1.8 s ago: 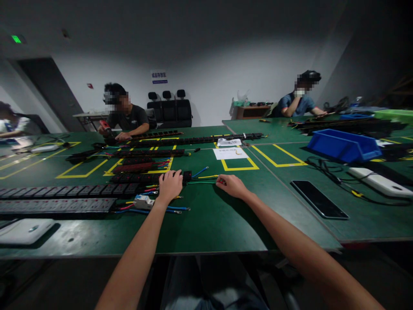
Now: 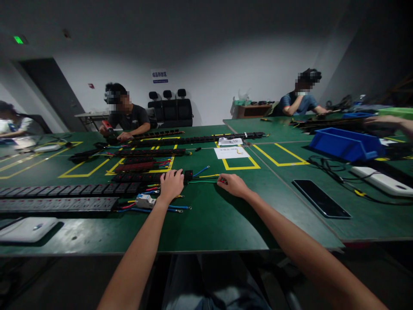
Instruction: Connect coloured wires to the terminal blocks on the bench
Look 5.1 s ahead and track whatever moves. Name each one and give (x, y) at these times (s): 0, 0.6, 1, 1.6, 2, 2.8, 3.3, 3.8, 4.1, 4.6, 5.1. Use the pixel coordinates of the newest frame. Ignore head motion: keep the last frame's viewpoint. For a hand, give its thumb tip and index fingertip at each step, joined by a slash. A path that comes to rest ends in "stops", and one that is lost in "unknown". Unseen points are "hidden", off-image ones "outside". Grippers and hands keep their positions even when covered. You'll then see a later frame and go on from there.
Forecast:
right hand: (219, 183)/(219, 183) (218, 182)/(219, 184) (218, 182)/(219, 184) (218, 182)/(219, 183) (218, 182)/(218, 183) (216, 177)/(223, 183) (217, 177)/(223, 183) (215, 167)/(220, 170) (213, 172)/(222, 180) (213, 173)/(219, 177) (213, 173)/(219, 177)

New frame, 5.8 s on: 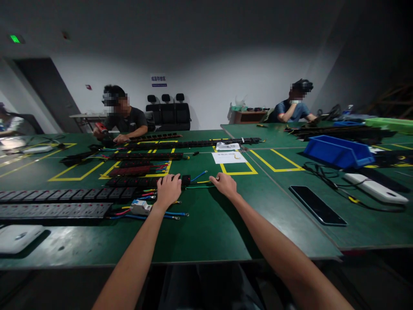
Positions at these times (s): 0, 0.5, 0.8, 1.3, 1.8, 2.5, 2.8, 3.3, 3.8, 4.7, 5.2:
right hand: (211, 177)/(216, 182) (211, 173)/(215, 177) (212, 173)/(216, 178) (212, 173)/(215, 178) (212, 175)/(216, 179) (212, 177)/(215, 180) (212, 173)/(216, 178) (209, 169)/(211, 175) stops

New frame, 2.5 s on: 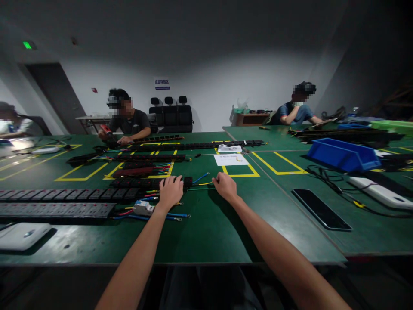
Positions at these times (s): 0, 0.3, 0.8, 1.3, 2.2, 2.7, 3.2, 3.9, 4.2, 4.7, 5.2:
right hand: (214, 178)/(217, 182) (214, 175)/(217, 180) (211, 170)/(213, 176) (210, 173)/(213, 179) (211, 174)/(213, 179) (211, 173)/(213, 178) (211, 174)/(212, 178) (211, 174)/(213, 178) (211, 174)/(213, 179) (214, 172)/(215, 176) (216, 174)/(216, 176)

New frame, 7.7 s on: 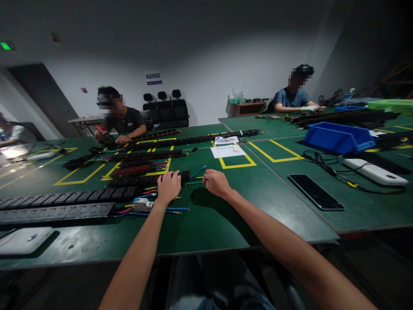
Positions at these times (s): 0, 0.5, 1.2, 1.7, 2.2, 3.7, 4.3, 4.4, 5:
right hand: (209, 179)/(204, 186) (207, 178)/(202, 186) (211, 176)/(209, 177) (211, 175)/(213, 176) (212, 174)/(214, 176) (211, 179)/(212, 180) (211, 179)/(212, 179) (211, 179)/(212, 179) (215, 179)/(215, 179)

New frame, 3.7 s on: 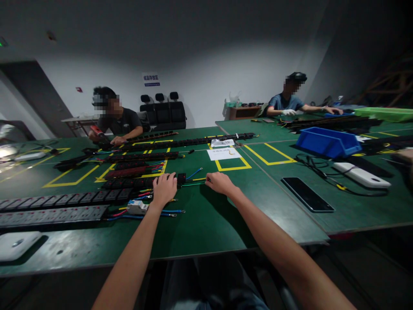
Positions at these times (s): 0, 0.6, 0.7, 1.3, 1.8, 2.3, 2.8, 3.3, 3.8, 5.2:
right hand: (207, 182)/(208, 182) (207, 182)/(208, 182) (207, 182)/(208, 182) (211, 181)/(211, 182) (211, 181)/(211, 182) (211, 181)/(211, 182) (209, 179)/(210, 179) (208, 181)/(209, 181) (208, 183)/(209, 181) (198, 175)/(195, 172)

